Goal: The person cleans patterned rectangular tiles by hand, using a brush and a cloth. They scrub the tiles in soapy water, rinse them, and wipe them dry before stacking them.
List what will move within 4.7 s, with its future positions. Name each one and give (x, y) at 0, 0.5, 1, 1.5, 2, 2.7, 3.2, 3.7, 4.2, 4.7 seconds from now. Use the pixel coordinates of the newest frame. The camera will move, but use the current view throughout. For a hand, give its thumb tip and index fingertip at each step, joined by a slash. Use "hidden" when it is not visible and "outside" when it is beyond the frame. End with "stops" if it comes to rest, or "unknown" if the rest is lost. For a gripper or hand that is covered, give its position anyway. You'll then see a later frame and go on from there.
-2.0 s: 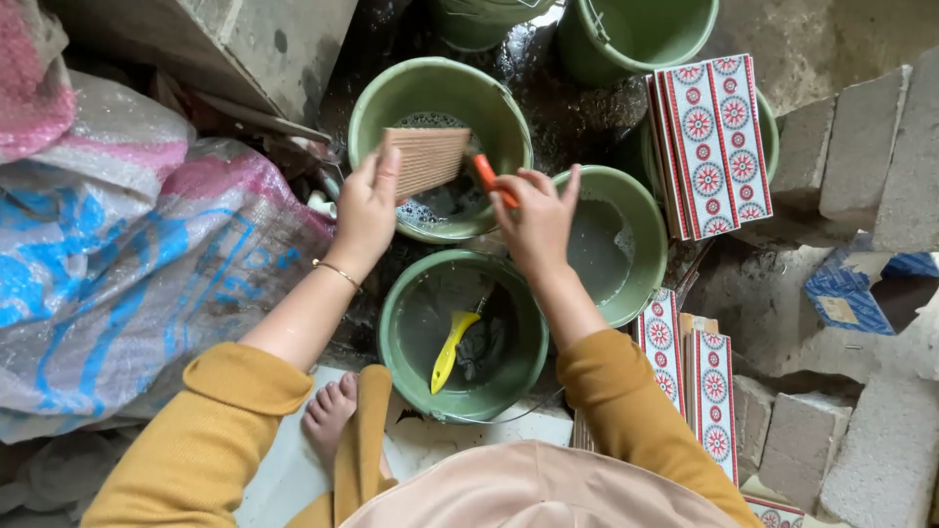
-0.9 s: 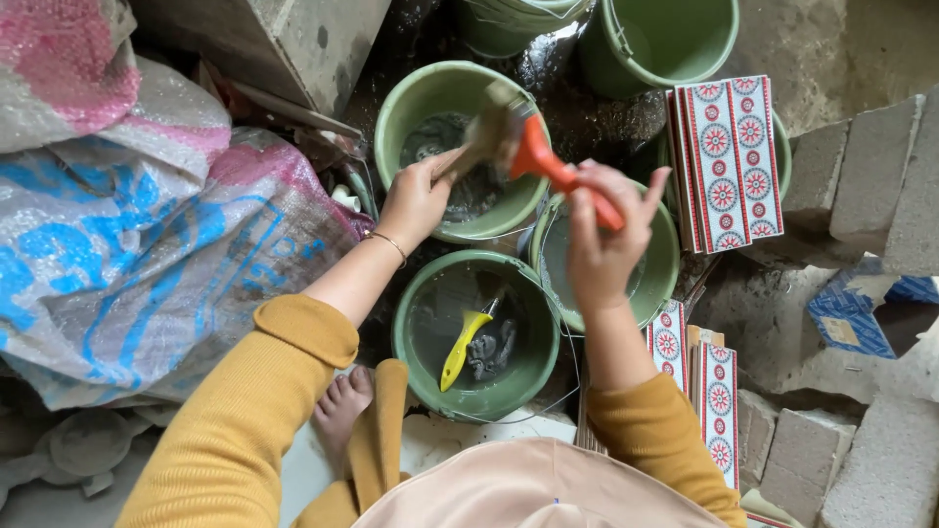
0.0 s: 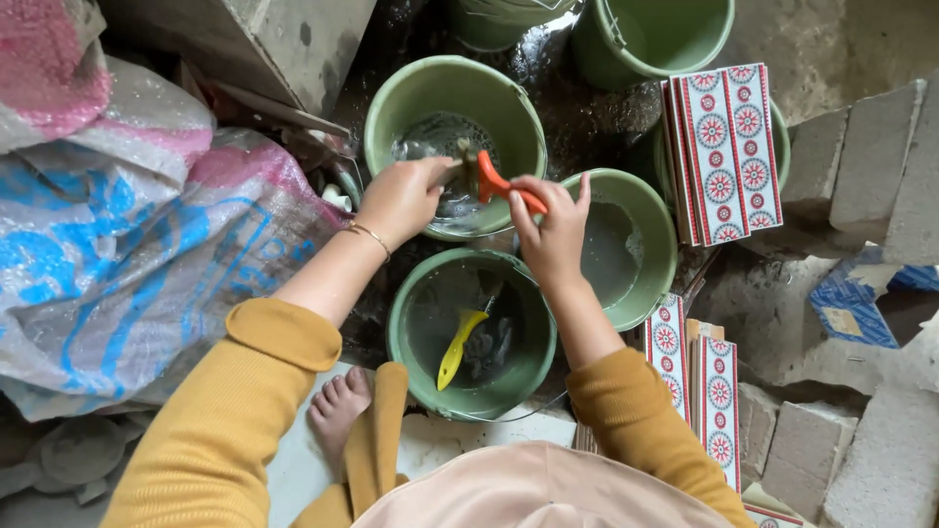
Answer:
red and white patterned tile: (449, 172) (453, 191) (417, 147) (445, 150) (452, 151) (464, 136) (507, 174) (488, 252) (486, 265) (489, 261)
orange-handled brush: (493, 180) (502, 181) (472, 201) (511, 180) (565, 146) (508, 175) stops
grey cloth: (489, 346) (489, 346) (489, 346) (489, 346) (489, 346) (489, 346) (493, 347) (498, 349) (502, 350) (517, 328)
left hand: (436, 190)/(452, 171) (464, 185)/(455, 184) (442, 164)/(395, 97) (427, 162)/(421, 115) (441, 163)/(441, 124) (435, 136)/(439, 77) (440, 176)/(428, 147) (432, 271)/(419, 257) (442, 295)/(432, 295) (433, 300)/(428, 292)
right hand: (511, 194)/(511, 186) (516, 179)/(517, 171) (498, 209)/(494, 197) (553, 197)/(550, 186) (622, 157)/(623, 154) (520, 204)/(544, 166) (463, 356)/(479, 338) (461, 390)/(487, 378) (482, 357)/(485, 350) (500, 325)/(508, 345)

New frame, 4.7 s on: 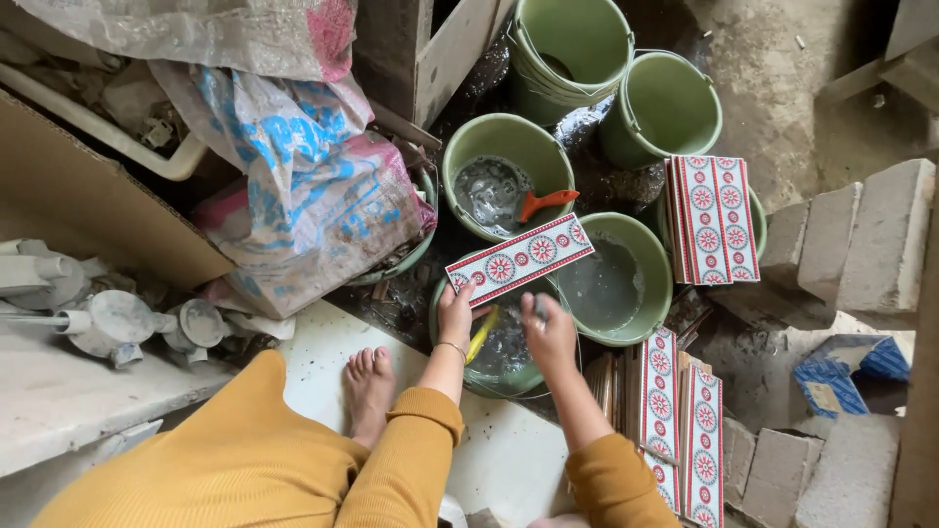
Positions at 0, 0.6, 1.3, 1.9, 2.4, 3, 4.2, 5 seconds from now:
grey cloth: (537, 309) (545, 245) (527, 275) (538, 255) (540, 248) (543, 240) hidden (565, 251)
left hand: (471, 282)/(466, 280) (456, 271)/(464, 269) (465, 261)/(456, 260) (529, 280)/(526, 243) (528, 279)/(525, 243) (527, 282)/(520, 243) (485, 212)/(489, 211) (489, 287)/(505, 238)
right hand: (525, 298)/(528, 321) (548, 254)/(540, 242) (529, 273)/(522, 260) (539, 264)/(534, 249) (557, 255)/(555, 229) (545, 246)/(550, 228) (470, 293)/(464, 288) (575, 264)/(565, 257)

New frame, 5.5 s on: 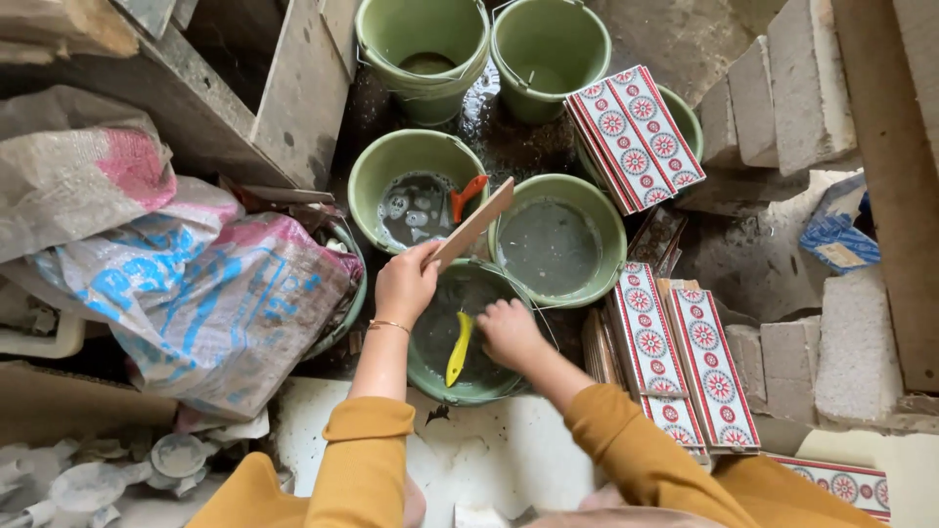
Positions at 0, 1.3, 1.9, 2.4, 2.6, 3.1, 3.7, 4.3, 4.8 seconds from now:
red and white patterned tile: (467, 232) (445, 250) (447, 248) (441, 260) (450, 249) (457, 247) (458, 248) (456, 248) (454, 273)
grey cloth: hidden (457, 234) (434, 262) (465, 214) (428, 254) (457, 239) (452, 232) (458, 249) (456, 272)
left hand: (436, 266)/(441, 247) (441, 302)/(414, 244) (439, 300)/(417, 244) (442, 302)/(413, 245) (437, 305)/(402, 246) (439, 304)/(398, 253) (449, 311)/(391, 253) (467, 301)/(402, 259) (446, 275)/(456, 291)
right hand: (489, 346)/(485, 327) (453, 258)/(458, 238) (440, 286)/(429, 259) (481, 232)/(470, 215) (437, 281)/(422, 265) (478, 266)/(459, 247) (461, 250)/(469, 214) (479, 276)/(474, 260) (466, 304)/(461, 274)

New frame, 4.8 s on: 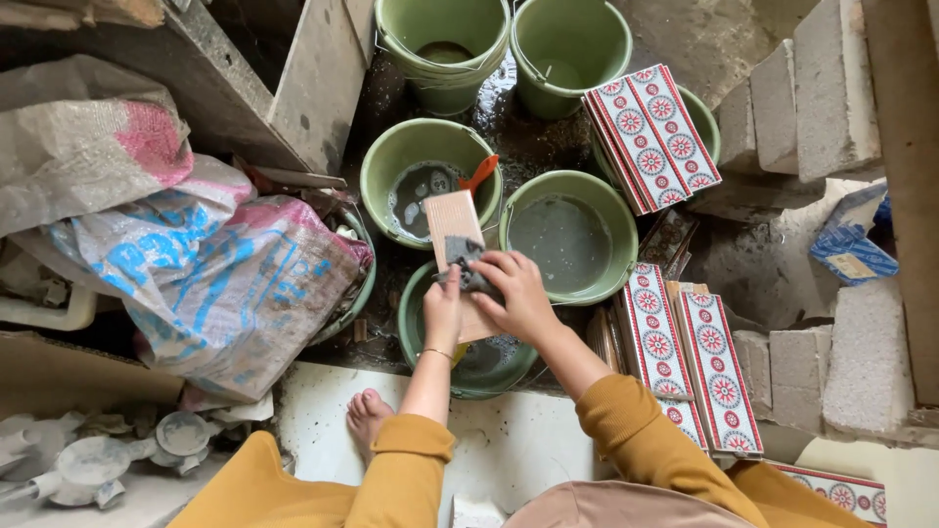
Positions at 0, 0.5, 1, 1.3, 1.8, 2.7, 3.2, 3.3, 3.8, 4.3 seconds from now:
red and white patterned tile: (462, 265) (519, 249) (460, 224) (452, 210) (534, 227) (514, 201) (569, 255) (566, 254) (575, 265) (568, 244)
grey cloth: (465, 264) (505, 146) (469, 273) (504, 298) (571, 230) (515, 252) (568, 183) (565, 177) (601, 163) (642, 153)
left hand: (455, 267)/(463, 283) (522, 261)/(506, 275) (432, 258)/(449, 249) (453, 233)/(458, 236) (529, 251)/(528, 266) (492, 239)/(512, 241) (543, 270)/(539, 293) (541, 266)/(537, 289) (550, 274)/(554, 280) (556, 260)/(563, 245)
right hand: (474, 297)/(470, 267) (528, 149)/(512, 120) (482, 323)/(461, 301) (513, 324)/(492, 306) (579, 196)/(602, 146) (518, 282)/(514, 235) (604, 147)/(585, 117) (590, 155)/(586, 112) (633, 163)/(617, 131) (669, 133)/(685, 97)

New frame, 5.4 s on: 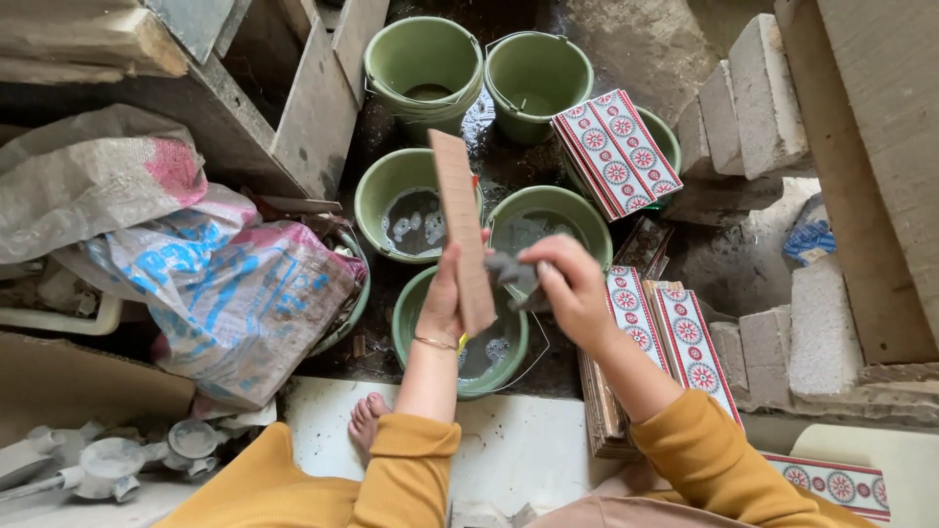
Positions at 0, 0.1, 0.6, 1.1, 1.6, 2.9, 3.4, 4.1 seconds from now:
red and white patterned tile: (462, 232) (483, 245) (510, 263) (536, 285) (555, 272) (465, 293) (457, 291) (466, 293)
grey cloth: (512, 274) (534, 234) (483, 253) (540, 177) (592, 164) (458, 298) (475, 283) (491, 337)
left hand: (459, 244)/(473, 227) (490, 250)/(457, 227) (492, 253)/(498, 260) (539, 269)/(534, 273) (548, 273)/(545, 282) (454, 292)/(472, 292) (459, 297)/(461, 294) (460, 296)/(465, 296)
right hand: (545, 266)/(520, 260) (551, 244)/(543, 224) (510, 270)/(479, 250) (532, 195)/(514, 175) (628, 143)/(610, 159) (478, 324)/(463, 319) (502, 328)/(470, 300) (532, 358)/(499, 342)

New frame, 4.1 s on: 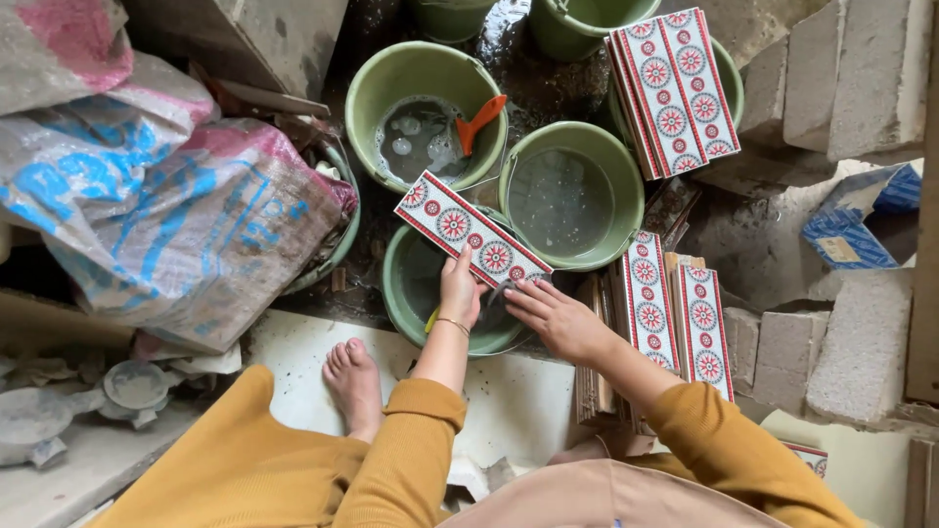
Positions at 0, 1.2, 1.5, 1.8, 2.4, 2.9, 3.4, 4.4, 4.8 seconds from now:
red and white patterned tile: (472, 239) (467, 239) (469, 198) (429, 142) (447, 167) (512, 185) (570, 162) (563, 216) (559, 199)
grey cloth: (500, 301) (515, 254) (532, 291) (514, 222) (506, 199) (500, 200) stops
left hand: (467, 244)/(470, 242) (465, 243)/(465, 244) (465, 223)/(461, 213) (441, 178)/(433, 165) (439, 176)/(444, 182) (501, 169)/(522, 191) (549, 216)/(538, 183) (548, 223)/(538, 196) (546, 202)/(529, 179)
right hand: (542, 328)/(509, 307) (524, 311)/(506, 273) (554, 320)/(533, 306) (516, 239)/(519, 204) (530, 215)/(524, 190) (532, 201)/(531, 175) (616, 173)/(601, 163) (603, 173)/(606, 159) (601, 165)/(571, 170)

